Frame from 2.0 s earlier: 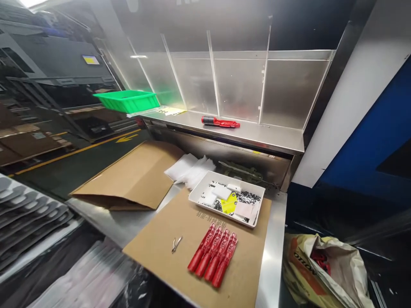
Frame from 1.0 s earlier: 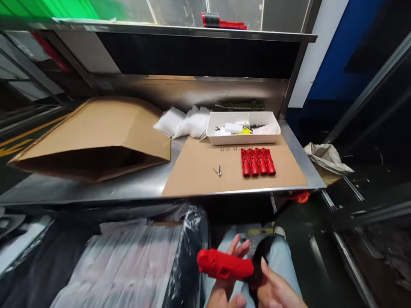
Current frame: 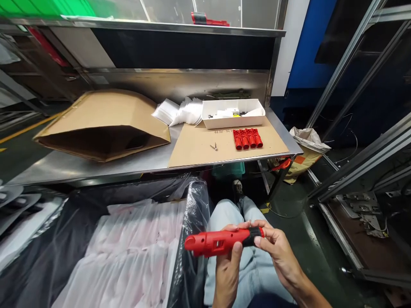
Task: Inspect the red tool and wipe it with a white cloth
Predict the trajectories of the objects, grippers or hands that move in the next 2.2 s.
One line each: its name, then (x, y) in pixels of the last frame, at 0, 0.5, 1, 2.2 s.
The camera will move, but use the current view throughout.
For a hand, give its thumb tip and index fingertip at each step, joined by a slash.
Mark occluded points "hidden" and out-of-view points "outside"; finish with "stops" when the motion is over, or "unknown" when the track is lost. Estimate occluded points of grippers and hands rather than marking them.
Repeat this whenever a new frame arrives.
red tool with black collar: (224, 240) (205, 236) (203, 217) (201, 214)
left hand: (235, 241)/(232, 229) (221, 228)/(218, 221) (209, 215)/(208, 216) (204, 212)/(206, 209)
right hand: (254, 238)/(247, 237) (242, 228)/(236, 227) (228, 212)/(221, 209) (225, 211)/(220, 209)

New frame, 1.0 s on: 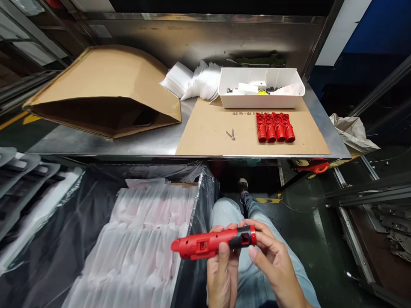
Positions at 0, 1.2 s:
red tool with black collar: (214, 242) (211, 232)
left hand: (221, 240)/(219, 230) (215, 233)/(218, 221)
right hand: (248, 249)/(238, 236) (244, 241)/(235, 229)

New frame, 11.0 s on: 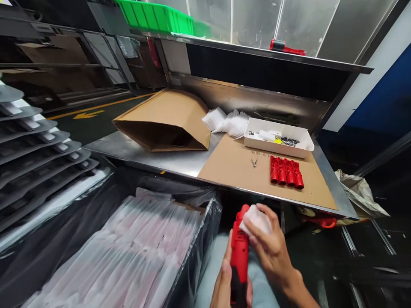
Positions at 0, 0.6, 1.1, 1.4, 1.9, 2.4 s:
red tool with black collar: (240, 254) (238, 293) (238, 286) (243, 285) (242, 276) hidden
white cloth: (256, 222) (255, 241) (259, 239) (261, 242) (248, 250) (242, 269)
left hand: (223, 261)/(234, 242) (230, 281)/outside (235, 276)/outside (238, 273)/outside (239, 270)/(245, 302) unknown
right hand: (251, 255)/(240, 236) (256, 271)/(242, 262) (257, 274)/(241, 268) (259, 279)/(243, 274) (252, 277)/(237, 265) (252, 275)/(234, 256)

